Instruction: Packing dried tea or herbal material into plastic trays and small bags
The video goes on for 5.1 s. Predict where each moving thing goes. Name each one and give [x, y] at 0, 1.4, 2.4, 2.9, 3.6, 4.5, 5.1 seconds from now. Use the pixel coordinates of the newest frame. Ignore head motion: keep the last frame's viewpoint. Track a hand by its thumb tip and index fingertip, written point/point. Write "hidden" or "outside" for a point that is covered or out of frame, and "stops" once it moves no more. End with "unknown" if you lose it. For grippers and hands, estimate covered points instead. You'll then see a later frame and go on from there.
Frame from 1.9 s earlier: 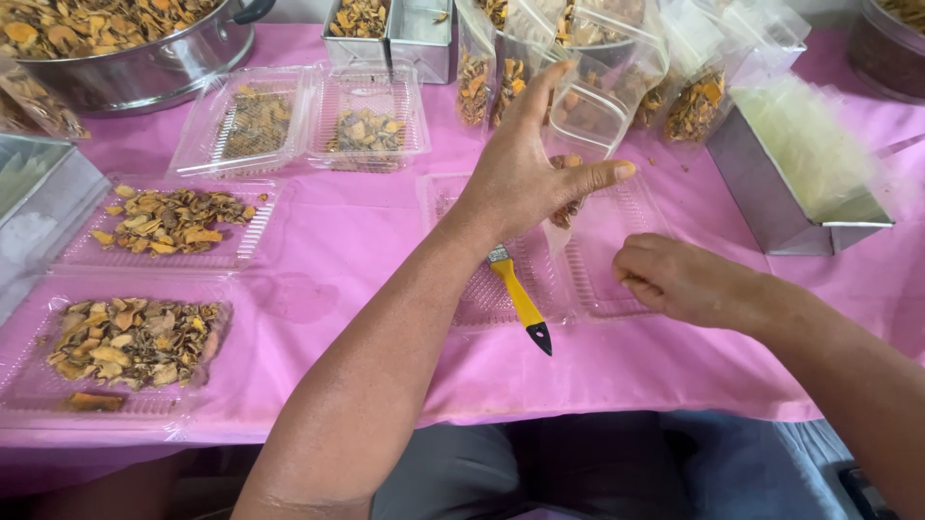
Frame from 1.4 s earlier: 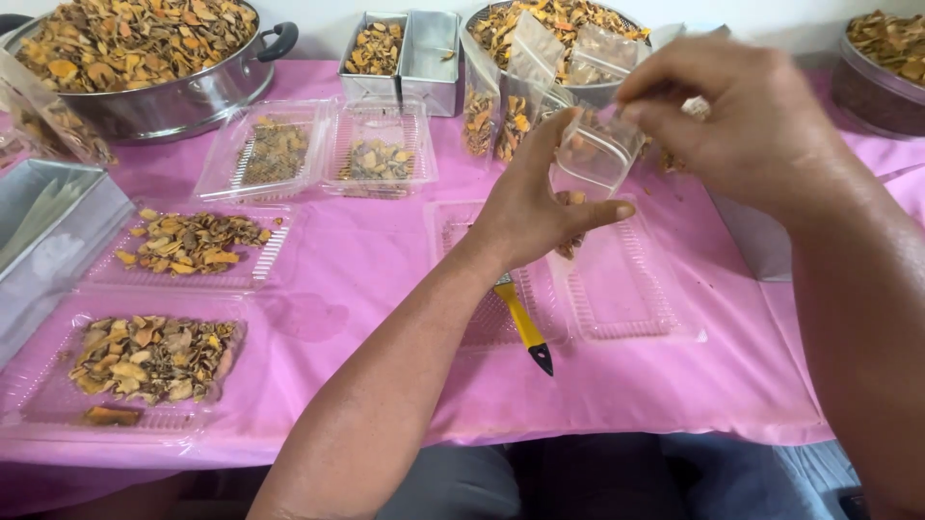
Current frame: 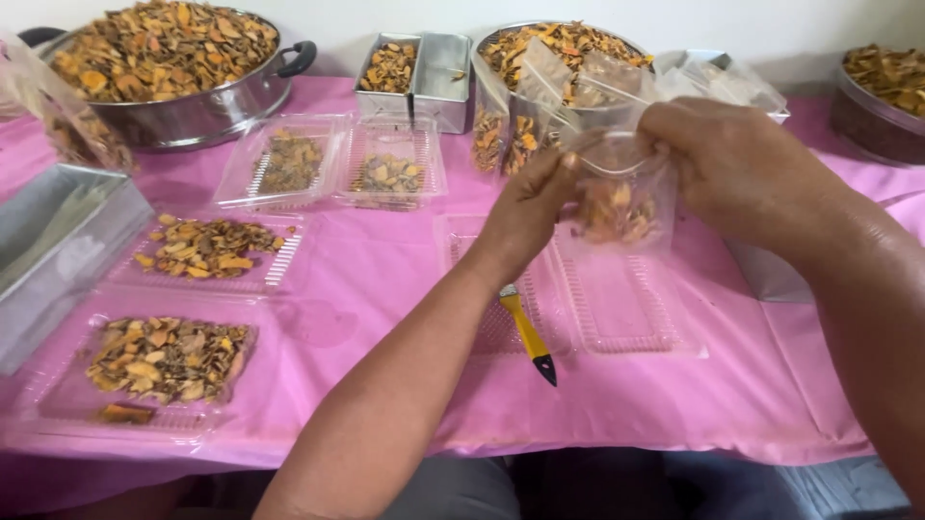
small zip bag of dried herb slices: [619, 195] [616, 214] [611, 224] [618, 235] [621, 236] [621, 226] [624, 207]
left hand: [577, 161]/[602, 136] [619, 184]/[608, 176] [615, 200]/[613, 182] [619, 205]/[618, 188] [609, 199]/[608, 187] [594, 191]/[595, 177] [579, 170]/[579, 156]
right hand: [644, 167]/[657, 164] [625, 184]/[637, 160] [608, 197]/[615, 180] [614, 204]/[624, 190] [636, 208]/[647, 190] [681, 205]/[683, 184] [659, 222]/[654, 183]

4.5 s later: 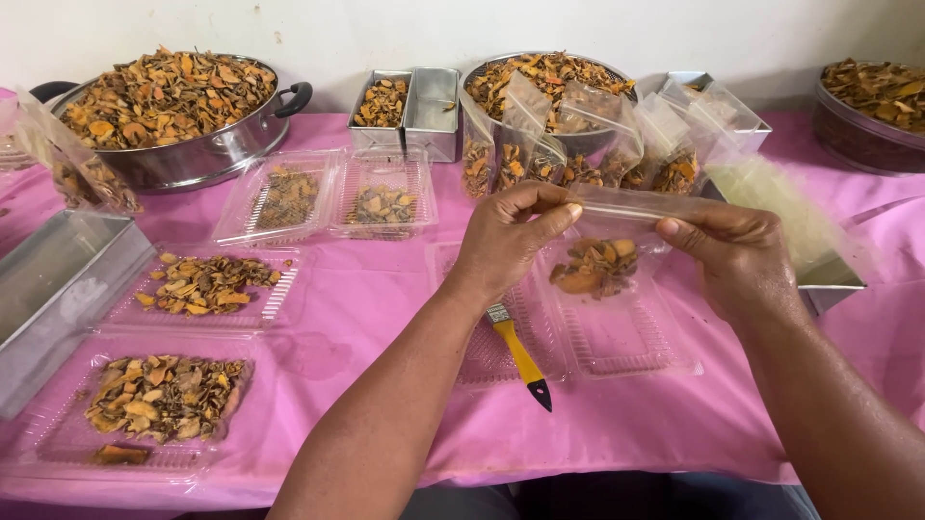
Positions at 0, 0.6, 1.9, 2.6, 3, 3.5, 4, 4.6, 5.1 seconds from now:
small zip bag of dried herb slices: [604, 250] [606, 231] [581, 189] [587, 176] [610, 185] [596, 178] [591, 174] [628, 238] [661, 257]
left hand: [575, 217]/[576, 203] [560, 197]/[560, 184] [557, 191]/[570, 202] [563, 187]/[578, 205] [592, 213]/[600, 214] [571, 197]/[584, 193] [582, 194]/[592, 200] [644, 356]/[623, 183] [636, 343]/[620, 194]
right hand: [663, 227]/[664, 207] [643, 245]/[637, 206] [672, 249]/[674, 239] [623, 256]/[624, 233] [643, 233]/[647, 240] [648, 236]/[646, 229] [649, 232]/[640, 231] [627, 254]/[610, 264] [635, 278]/[608, 253]

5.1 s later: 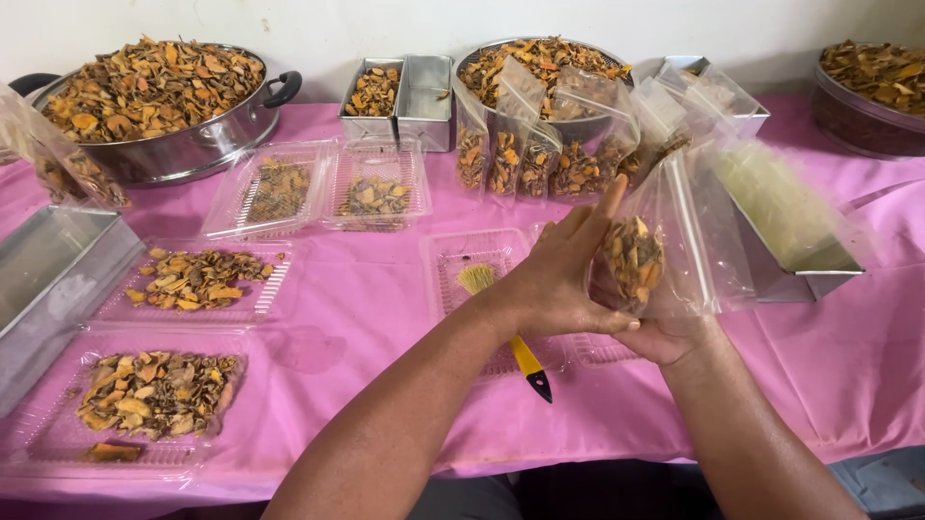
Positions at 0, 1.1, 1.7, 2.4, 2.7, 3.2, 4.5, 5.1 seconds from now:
small zip bag of dried herb slices: [662, 246] [622, 207] [620, 211] [648, 202] [652, 203] [645, 205] [619, 225] [651, 186]
left hand: [637, 334]/[620, 181] [590, 232]/[601, 228] [588, 216]/[583, 217] [591, 222]/[589, 176] [580, 215]/[582, 186] [596, 228]/[585, 205] [591, 220]/[593, 202] [592, 237]/[589, 208]
right hand: [635, 267]/[607, 242] [642, 237]/[640, 212] [660, 218]/[641, 195] [699, 193]/[676, 172] [700, 189]/[686, 192] [687, 183]/[670, 168] [617, 201]/[602, 197] [688, 161]/[664, 148]

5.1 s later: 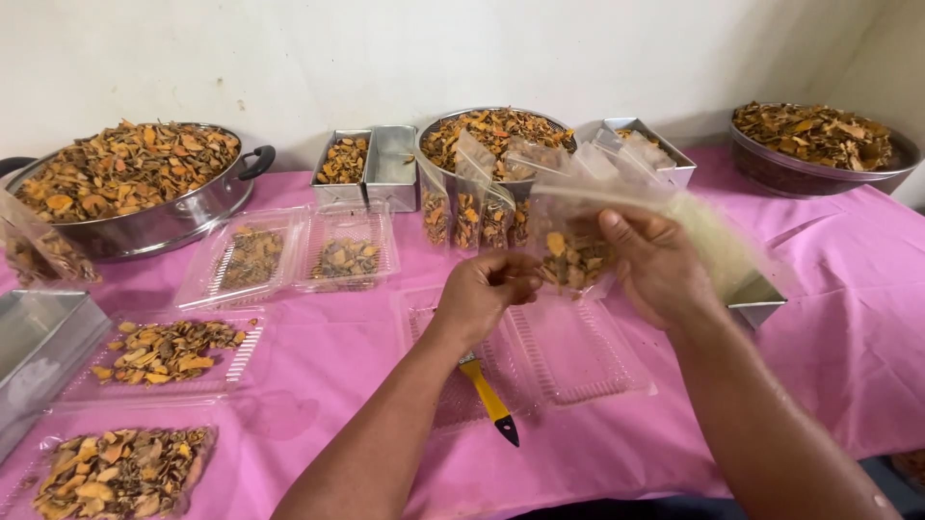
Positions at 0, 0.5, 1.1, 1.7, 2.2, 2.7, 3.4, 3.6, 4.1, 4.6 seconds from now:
small zip bag of dried herb slices: [582, 238] [647, 204] [637, 215] [620, 219] [621, 216] [623, 224] stops
yellow-handled brush: [481, 384] [481, 384] [481, 384] [481, 384] [481, 384] [474, 375] [664, 340] [677, 347] [669, 359] [669, 360]
empty clear clamshell tray: [520, 347] [520, 347] [520, 347] [520, 347] [520, 347] [520, 347] [503, 356] [488, 361] [489, 424] [309, 227]
left hand: [540, 284]/[536, 258] [510, 286]/[525, 273] [483, 282]/[521, 264] [481, 278]/[514, 257] [478, 290]/[519, 261] [385, 307]/[437, 261] [516, 432]/[529, 403] [499, 431]/[511, 415] [450, 509]/[478, 500] [317, 265]/[303, 244]
right hand: [612, 215]/[592, 205] [668, 202]/[659, 197] [649, 227]/[649, 221] [629, 237]/[634, 228] [648, 244]/[657, 224] [532, 443]/[464, 417] [727, 369]/[713, 347] [724, 369]/[717, 354] [715, 382]/[706, 366] [713, 385]/[702, 364]

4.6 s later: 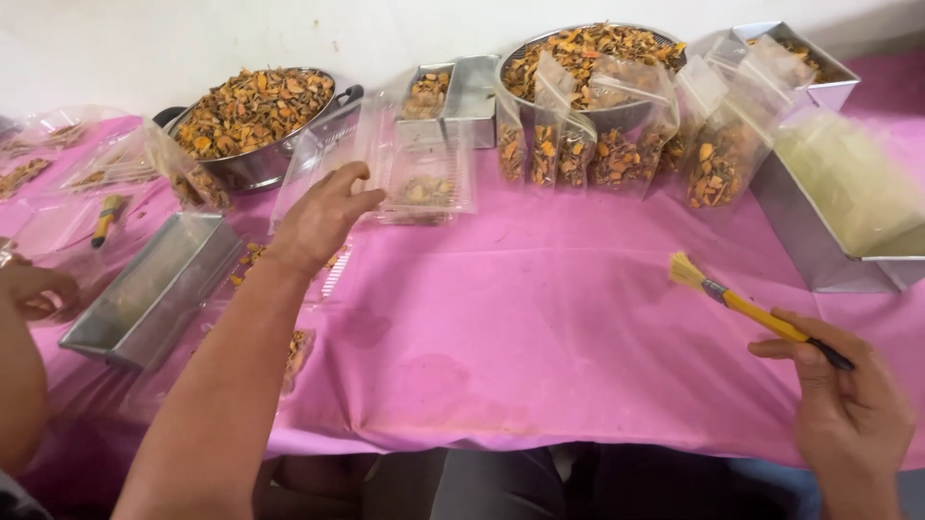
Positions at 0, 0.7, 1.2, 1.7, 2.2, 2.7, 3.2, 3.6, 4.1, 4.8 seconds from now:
yellow-handled brush: [752, 309] [749, 309] [745, 307] [747, 307] [799, 322] [837, 321] [810, 323] [804, 325] [819, 314] [603, 220]
empty clear clamshell tray: [376, 156] [388, 179] [375, 181] stops
clear clamshell tray of dried herb slices: [267, 306] [267, 306] [269, 301] [313, 327] [476, 333] [587, 318] [557, 310] [540, 300] [546, 301] [554, 292]
left hand: [380, 191]/[372, 173] [389, 224]/[395, 180] [322, 406]/[293, 353] [327, 442]/[351, 379] [433, 476]/[463, 436] [443, 400]/[503, 369] [437, 399]/[470, 349] [519, 399]/[519, 349] [515, 388]/[567, 367] [522, 384]/[568, 365]
right hand: [801, 339]/[793, 317] [796, 342]/[787, 317] [792, 338]/[787, 317] [796, 335]/[788, 315] [889, 349]/[858, 335] [923, 361]/[909, 345] [897, 355]/[885, 339] [888, 355]/[880, 340] outside [622, 207]/[603, 204]

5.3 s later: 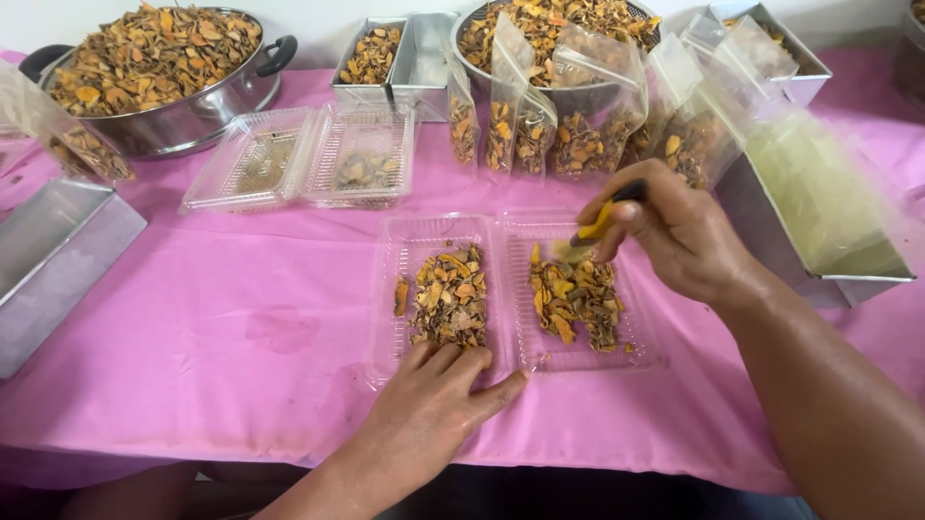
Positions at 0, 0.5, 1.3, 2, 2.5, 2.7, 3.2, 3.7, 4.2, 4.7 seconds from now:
yellow-handled brush: [597, 227] [616, 200] [632, 209] [600, 237] [617, 233] [589, 251] [618, 272] [604, 266] [594, 264] [610, 223]
left hand: [462, 403]/[521, 374] [487, 381]/[530, 359] [502, 381]/[530, 381] [507, 383]/[541, 374] [506, 385]/[543, 379] [507, 387]/[537, 380] [507, 385]/[538, 378] [505, 386]/[531, 377] [515, 387]/[534, 375] [512, 367]/[536, 349]
right hand: [620, 212]/[603, 203] [644, 181]/[625, 178] [649, 175]/[638, 182] [624, 208]/[605, 205] [630, 195]/[621, 202] [596, 230]/[581, 229] [604, 235]/[602, 244] [604, 232]/[592, 239] [611, 238]/[583, 238] [639, 184]/[596, 202]

